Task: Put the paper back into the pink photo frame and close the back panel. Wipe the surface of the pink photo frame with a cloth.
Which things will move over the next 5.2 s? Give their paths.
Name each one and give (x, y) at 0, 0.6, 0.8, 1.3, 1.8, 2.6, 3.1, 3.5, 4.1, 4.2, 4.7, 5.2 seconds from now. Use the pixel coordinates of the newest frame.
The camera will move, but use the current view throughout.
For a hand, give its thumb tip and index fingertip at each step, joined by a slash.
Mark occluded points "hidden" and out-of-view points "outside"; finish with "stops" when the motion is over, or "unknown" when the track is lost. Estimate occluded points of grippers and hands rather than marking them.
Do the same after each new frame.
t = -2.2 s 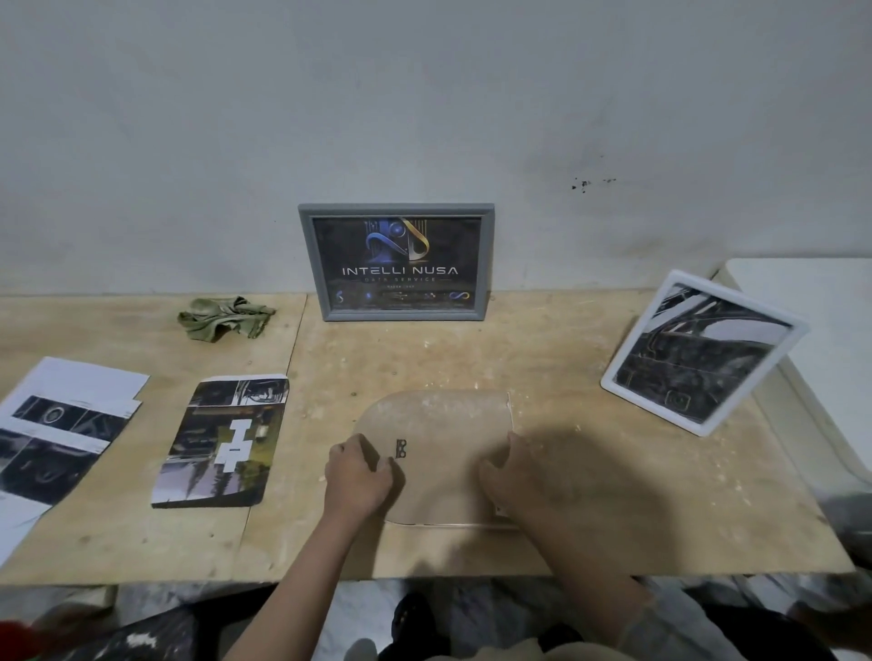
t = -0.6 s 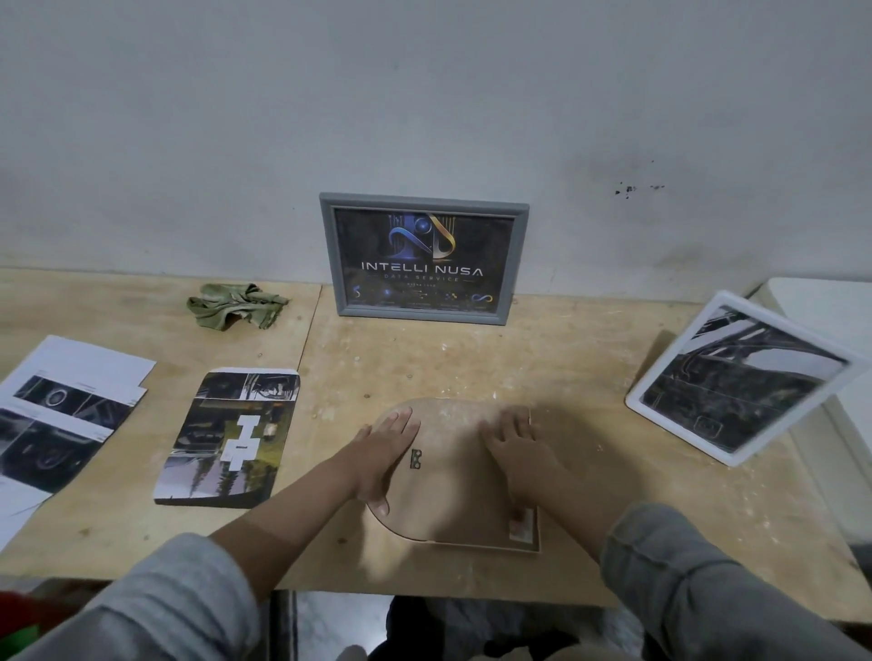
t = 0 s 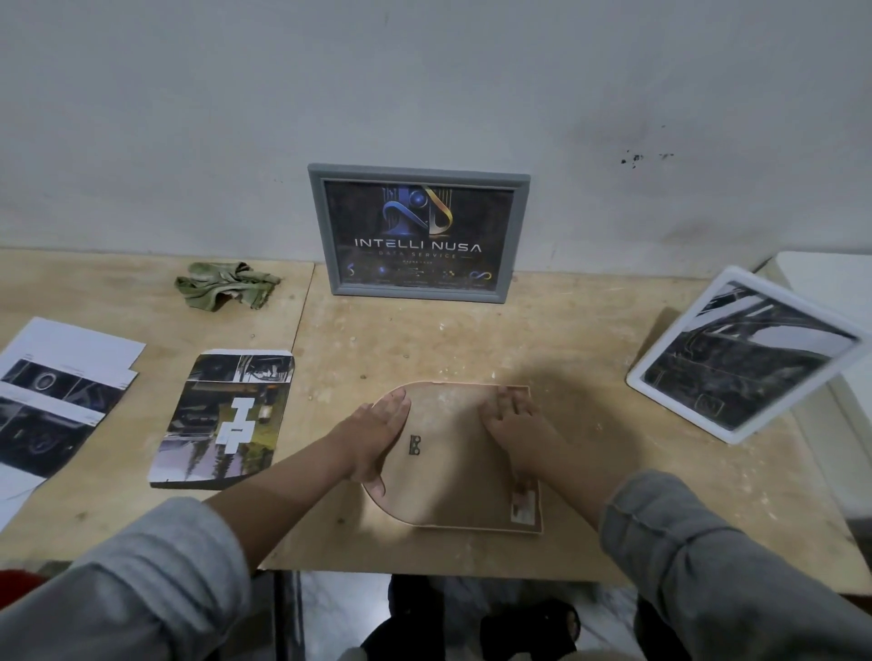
pink arched photo frame: (452, 457) (453, 458) (452, 457) (436, 418) (433, 327) (385, 360) (169, 367) (85, 358) (94, 353) (115, 344) (226, 294) (387, 304)
green cloth: (226, 285) (226, 285) (226, 285) (226, 285) (226, 285) (226, 285) (226, 285) (202, 287) (120, 226) (98, 252) (288, 304) (412, 236)
left hand: (384, 490)/(405, 391) (384, 492)/(405, 398) (394, 487)/(377, 414) (366, 383)/(366, 395) (302, 267)/(346, 320) (315, 400)/(343, 406) (85, 409)/(119, 405) outside/(39, 399) (20, 387)/(49, 387) (37, 378)/(67, 376) (150, 330)/(152, 353) (302, 324)/(317, 351)
right hand: (524, 472)/(485, 394) (525, 499)/(498, 411) (516, 507)/(525, 423) (486, 427)/(506, 391) (516, 344)/(512, 343) (459, 332)/(448, 356) (238, 300)/(242, 320) (219, 298)/(202, 267) (142, 233)/(117, 210) (138, 251)/(94, 224) (335, 312)/(294, 292) (458, 250)/(415, 210)

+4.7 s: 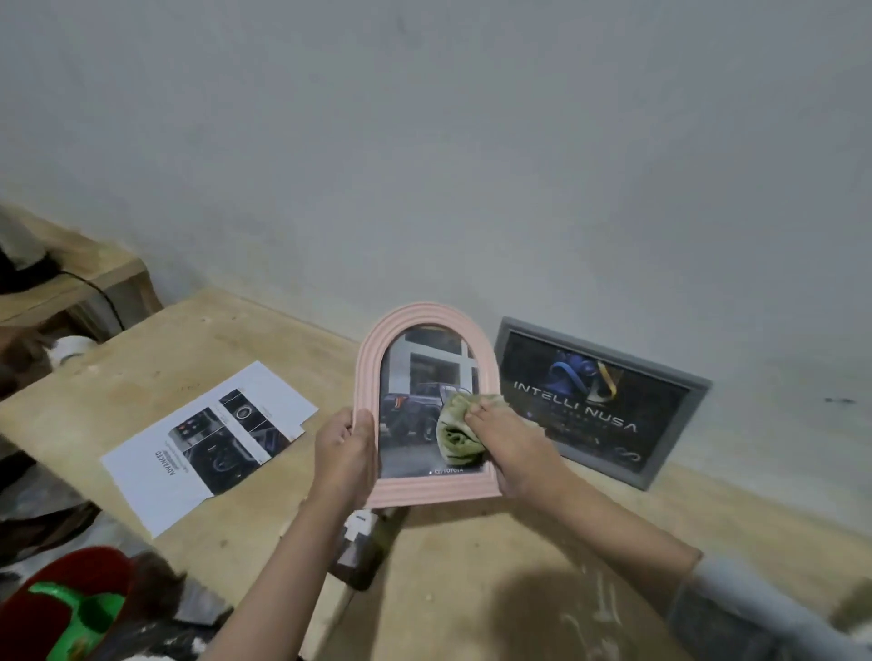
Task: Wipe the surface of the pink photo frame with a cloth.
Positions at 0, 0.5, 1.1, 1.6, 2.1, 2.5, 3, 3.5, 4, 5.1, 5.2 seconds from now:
pink arched photo frame: (428, 406) (568, 467) (597, 493) (629, 520) (611, 526) (620, 520) (618, 552) (611, 553) (614, 556) (633, 596) (623, 583)
green cloth: (463, 427) (615, 418) (656, 610) (634, 492) (649, 566) (614, 528) (648, 502) (576, 656) (604, 474) (604, 444) (623, 440)
left hand: (363, 415)/(363, 436) (487, 458)/(496, 489) (513, 484)/(524, 523) (535, 504)/(549, 540) (515, 511)/(530, 557) (531, 506)/(550, 558) (531, 522)/(557, 568) (511, 529)/(524, 578) (529, 512)/(536, 557) (544, 540)/(558, 583) (534, 541)/(539, 576)
right hand: (501, 449)/(473, 418) (652, 441)/(620, 394) (676, 603)/(634, 580) (677, 540)/(629, 477) (683, 561)/(635, 536) (662, 568)/(617, 508) (695, 526)/(650, 463) outside/(549, 629) (642, 516)/(614, 449) (645, 482)/(603, 427) (669, 482)/(625, 423)

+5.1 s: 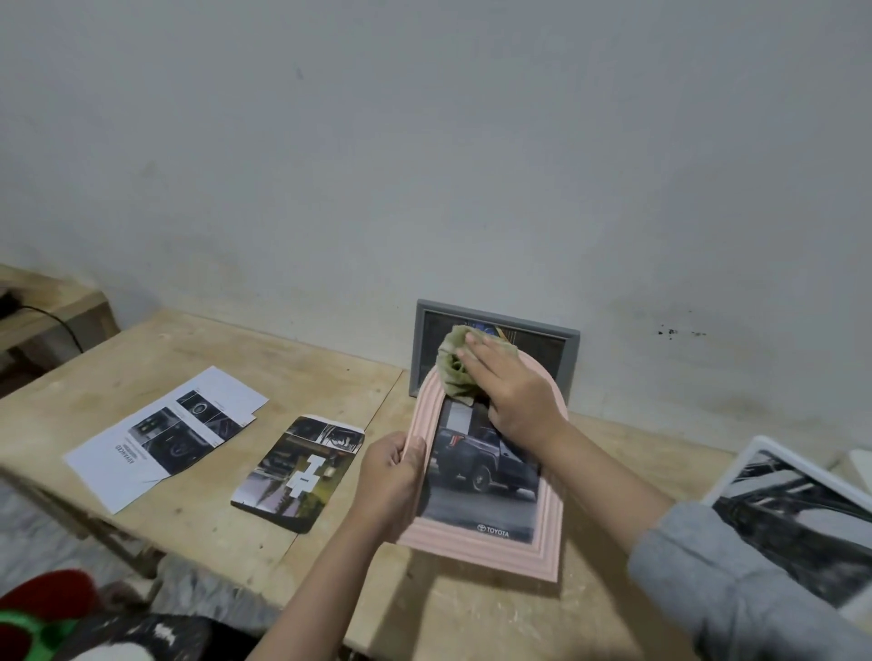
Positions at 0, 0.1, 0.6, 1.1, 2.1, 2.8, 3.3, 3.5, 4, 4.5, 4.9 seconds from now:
pink arched photo frame: (484, 463) (479, 459) (445, 427) (418, 408) (446, 438) (508, 499) (457, 480) (427, 474) (314, 376) (235, 340) (249, 338)
green cloth: (463, 361) (477, 358) (503, 421) (529, 450) (488, 521) (436, 447) (398, 501) (377, 516) (324, 454) (339, 352) (355, 367)
left hand: (421, 435)/(429, 460) (414, 436)/(419, 462) (380, 432)/(381, 461) (358, 425)/(369, 454) (404, 459)/(413, 477) (451, 487)/(464, 490) (374, 469)/(424, 475) (367, 475)/(385, 482) (265, 397)/(281, 402) (197, 363)/(215, 368) (211, 367)/(223, 366)
right hand: (499, 390)/(463, 351) (515, 386)/(481, 348) (527, 449)/(508, 402) (557, 478)/(534, 432) (485, 524)/(474, 498) (473, 472)/(447, 438) (416, 514)/(394, 491) (394, 527)/(368, 512) (342, 445)/(326, 454) (347, 352)/(337, 345) (348, 395)/(339, 369)

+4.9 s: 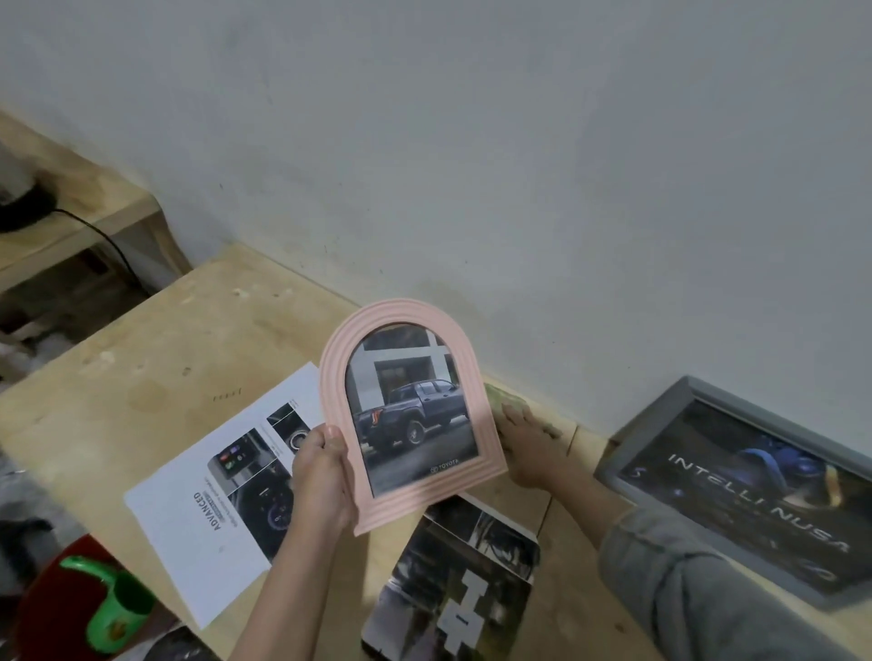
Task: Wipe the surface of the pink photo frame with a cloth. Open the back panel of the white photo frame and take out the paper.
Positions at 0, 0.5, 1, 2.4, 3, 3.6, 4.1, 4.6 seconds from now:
pink arched photo frame: (409, 413) (506, 444) (853, 584) outside stops
left hand: (333, 426)/(353, 433) (430, 438)/(450, 453) (803, 578)/(776, 535) outside outside outside outside outside
right hand: (502, 456)/(487, 408) (589, 453)/(587, 430) outside outside outside outside outside outside

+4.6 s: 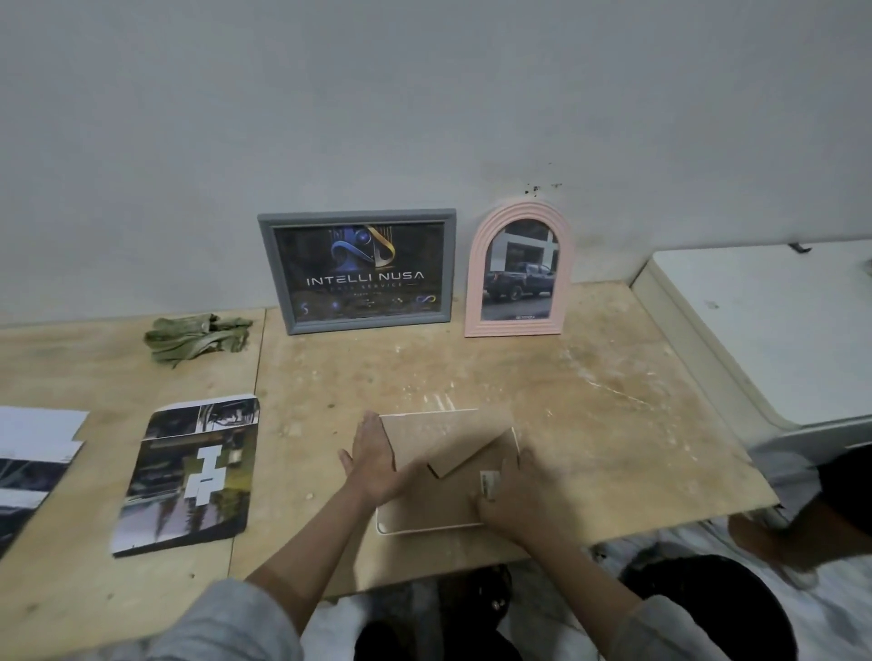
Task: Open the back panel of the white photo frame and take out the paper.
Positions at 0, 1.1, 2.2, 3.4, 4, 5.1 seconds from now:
brown back panel with stand: (448, 470) (442, 479) (452, 476) (442, 472) (444, 468) (488, 423)
left hand: (429, 455)/(377, 416) (416, 531)/(365, 462) (419, 527)/(369, 458) (417, 531)/(383, 505) (418, 524)/(385, 504) (432, 437)/(438, 439)
right hand: (472, 489)/(511, 441) (379, 462)/(373, 416) (377, 452)/(380, 415) (380, 442)/(377, 418) (366, 441)/(377, 415) (550, 430)/(568, 419)

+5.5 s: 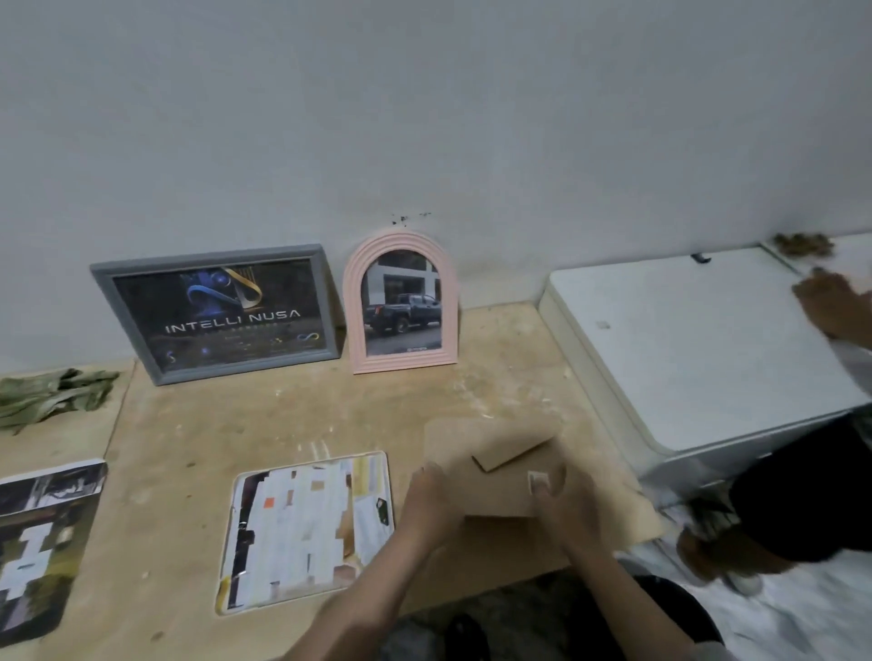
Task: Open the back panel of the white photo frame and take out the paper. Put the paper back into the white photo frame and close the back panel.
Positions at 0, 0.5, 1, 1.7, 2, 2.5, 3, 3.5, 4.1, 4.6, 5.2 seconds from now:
brown back panel with stand: (493, 467) (506, 473) (532, 468) (532, 468) (532, 468) (532, 468) hidden hidden hidden hidden hidden
dark photo paper with white patched back: (307, 532) (307, 532) (307, 532) (308, 526) (314, 520) (271, 509) outside outside outside stops
dark photo paper with white cross patch: (33, 552) (33, 552) (33, 552) (33, 552) (33, 552) (33, 552) (33, 552) (33, 552) (33, 552) (32, 564) (49, 533)
left hand: (452, 496)/(441, 473) (493, 508)/(481, 508) (302, 519)/(279, 503) (267, 522)/(248, 489) (277, 522)/(244, 499) (185, 552)/(168, 565) outside outside outside outside outside
right hand: (537, 474)/(556, 468) (544, 494)/(558, 462) (384, 495)/(382, 453) (353, 514)/(352, 467) (362, 498)/(372, 485) (333, 465)/(334, 464) (48, 512)/(30, 506) outside outside (43, 513)/(64, 485) (61, 454)/(63, 437)

